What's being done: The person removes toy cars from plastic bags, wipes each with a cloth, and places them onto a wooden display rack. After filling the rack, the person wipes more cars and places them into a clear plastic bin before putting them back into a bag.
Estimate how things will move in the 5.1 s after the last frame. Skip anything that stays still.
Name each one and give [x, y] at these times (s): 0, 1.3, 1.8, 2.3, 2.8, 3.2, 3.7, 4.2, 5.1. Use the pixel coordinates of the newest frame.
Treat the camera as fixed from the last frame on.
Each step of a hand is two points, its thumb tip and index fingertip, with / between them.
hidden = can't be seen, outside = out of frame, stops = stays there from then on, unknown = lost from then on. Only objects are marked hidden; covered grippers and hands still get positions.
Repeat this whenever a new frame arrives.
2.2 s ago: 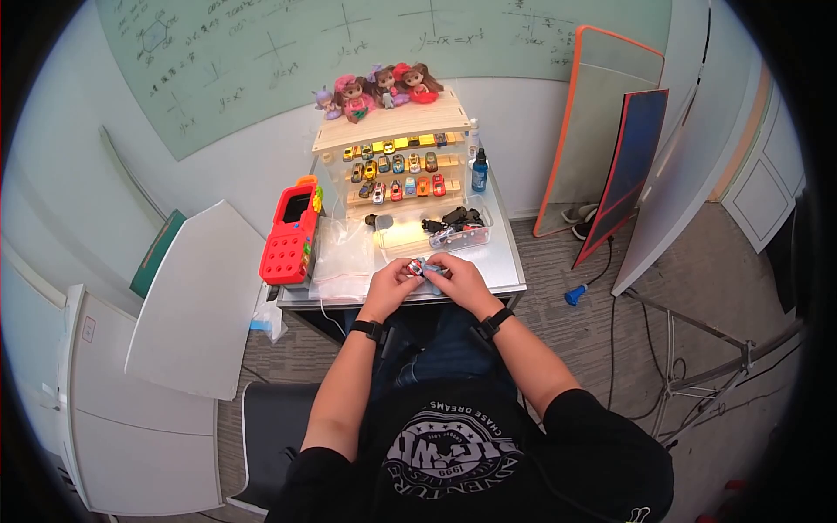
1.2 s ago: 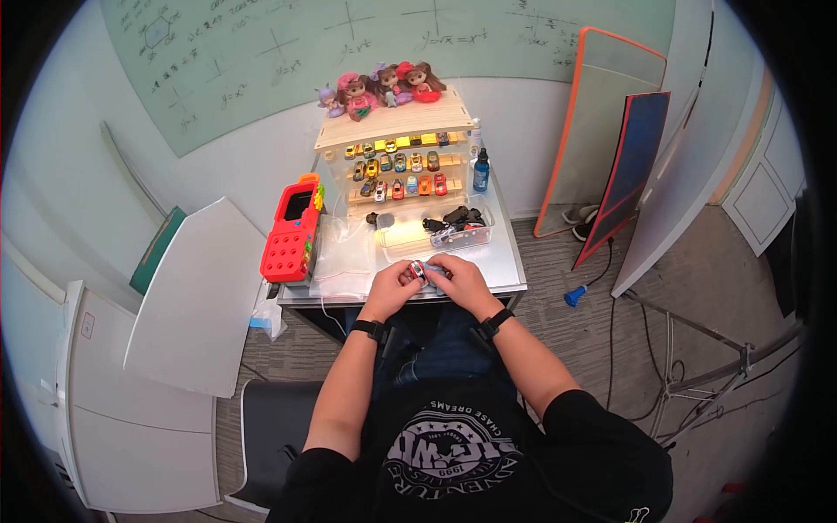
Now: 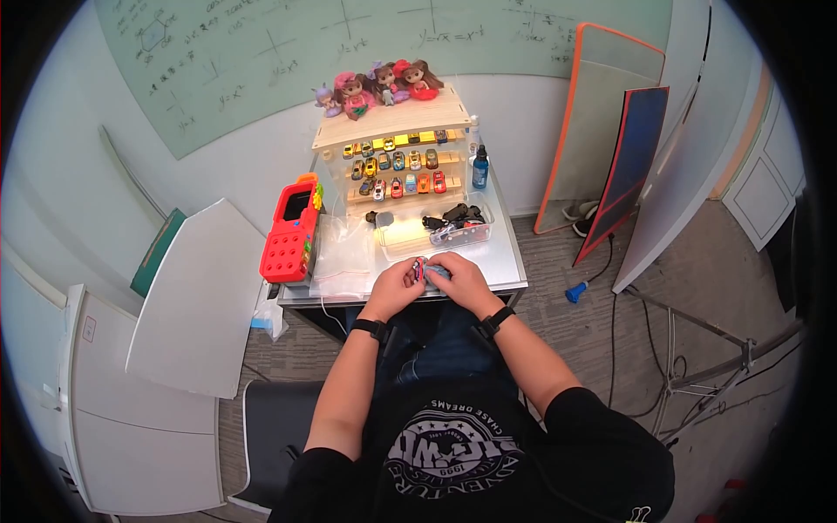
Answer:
red toy car: [418, 271] [420, 265] [415, 270] [353, 232] [350, 187] [357, 190] [358, 187] [354, 193] [354, 193]
left hand: [422, 283]/[422, 267] [417, 279]/[416, 254] [424, 280]/[418, 258] [360, 234]/[344, 235] [359, 190]/[340, 195] [361, 194]/[346, 192] [365, 194]/[350, 192] [439, 223]/[446, 218] [429, 274]/[420, 255]
right hand: [430, 272]/[431, 263] [433, 268]/[432, 259] [431, 272]/[427, 264] [435, 269]/[435, 264] [436, 269]/[435, 264] [437, 271]/[435, 265] [438, 271]/[437, 266] [436, 272]/[436, 267] [446, 255]/[446, 245]

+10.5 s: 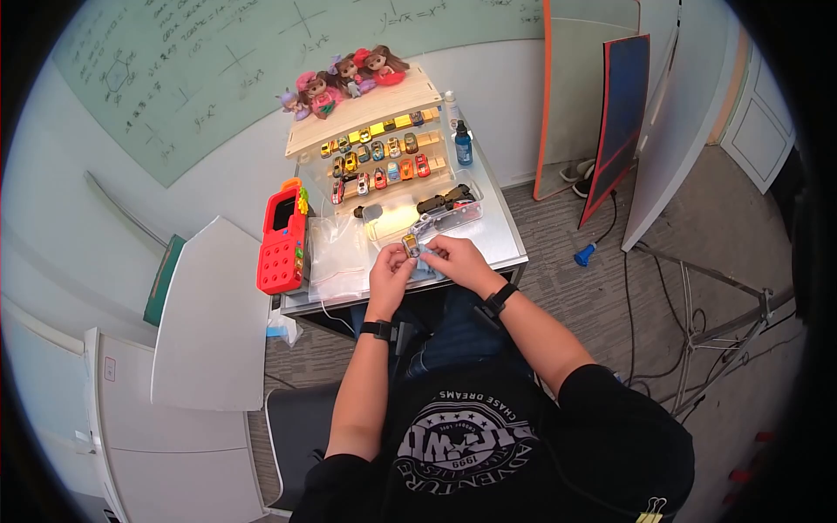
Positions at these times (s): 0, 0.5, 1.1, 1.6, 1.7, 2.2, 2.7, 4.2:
white and gold toy car: [411, 245] [420, 250] [417, 246] [334, 228] [336, 226] [339, 227] stops
left hand: [414, 261]/[408, 249] [421, 265]/[416, 253] [416, 262]/[410, 248] [333, 235]/[326, 227] [334, 227]/[328, 222] [378, 206]/[370, 205] [438, 224]/[424, 225] [426, 264]/[416, 246]
right hand: [424, 254]/[429, 249] [429, 244]/[432, 238] [427, 251]/[431, 247] [432, 241]/[433, 239] [432, 240]/[433, 239] [432, 243]/[434, 241] [433, 242]/[434, 240] [432, 241]/[431, 232]

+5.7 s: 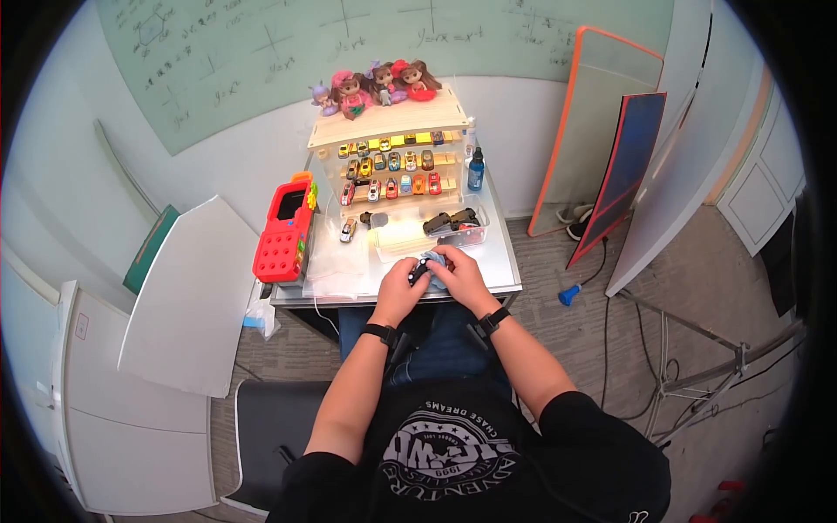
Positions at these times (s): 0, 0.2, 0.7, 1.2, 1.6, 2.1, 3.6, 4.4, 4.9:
light blue cloth: [434, 261] [436, 258] [430, 264] [422, 272] [428, 267] [429, 264] [435, 259] [413, 272] [418, 272]
white and black toy car: [417, 272] [424, 266] [419, 263] [417, 259] [415, 263] [367, 261] [355, 244] stops
left hand: [427, 275]/[419, 263] [428, 274]/[423, 264] [419, 270]/[416, 259] [414, 267]/[409, 255] [414, 267]/[414, 255] [377, 261]/[366, 248] [413, 281]/[408, 272] [413, 283]/[405, 249] [410, 277]/[405, 253]
right hand: [429, 266]/[432, 254] [431, 262]/[434, 249] [430, 262]/[433, 252] [424, 273]/[432, 267] [429, 265]/[430, 257] [431, 266]/[433, 258] [437, 257]/[439, 250] [422, 282]/[413, 271] [427, 272]/[420, 260]

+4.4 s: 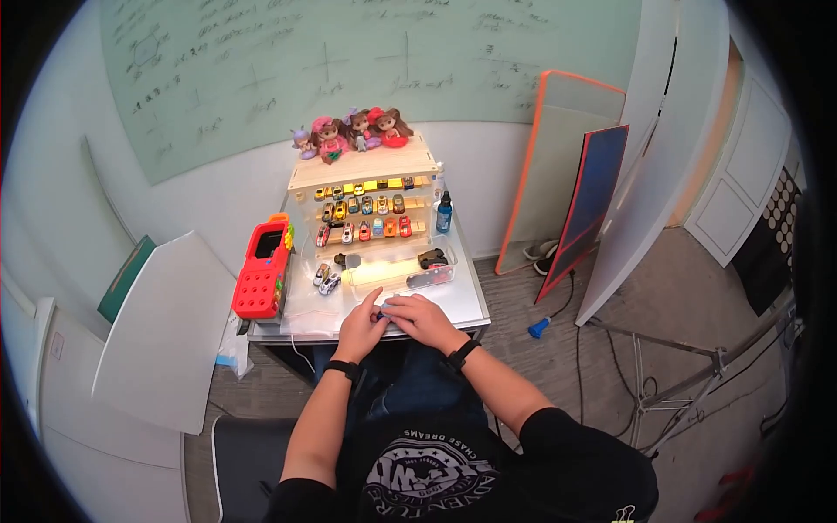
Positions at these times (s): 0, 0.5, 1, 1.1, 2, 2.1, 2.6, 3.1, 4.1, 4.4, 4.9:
light blue cloth: [386, 310] [391, 310] [396, 303] [388, 311] [392, 309] [392, 310] [393, 307] [391, 300] [403, 293] [407, 292] [408, 302]
dark blue toy car: [377, 315] [380, 311] [385, 310] [379, 311] [377, 308] [374, 308] [377, 305] [379, 302] [385, 294] [389, 297] [391, 298]
right hand: [395, 319]/[386, 308] [399, 310]/[392, 299] [403, 306]/[396, 294] [396, 312]/[390, 300] [393, 318]/[388, 299] [392, 318]/[388, 299] [392, 317]/[392, 298] [399, 310]/[393, 290] [404, 305]/[399, 284] [406, 301]/[403, 278] [411, 291]/[404, 282]

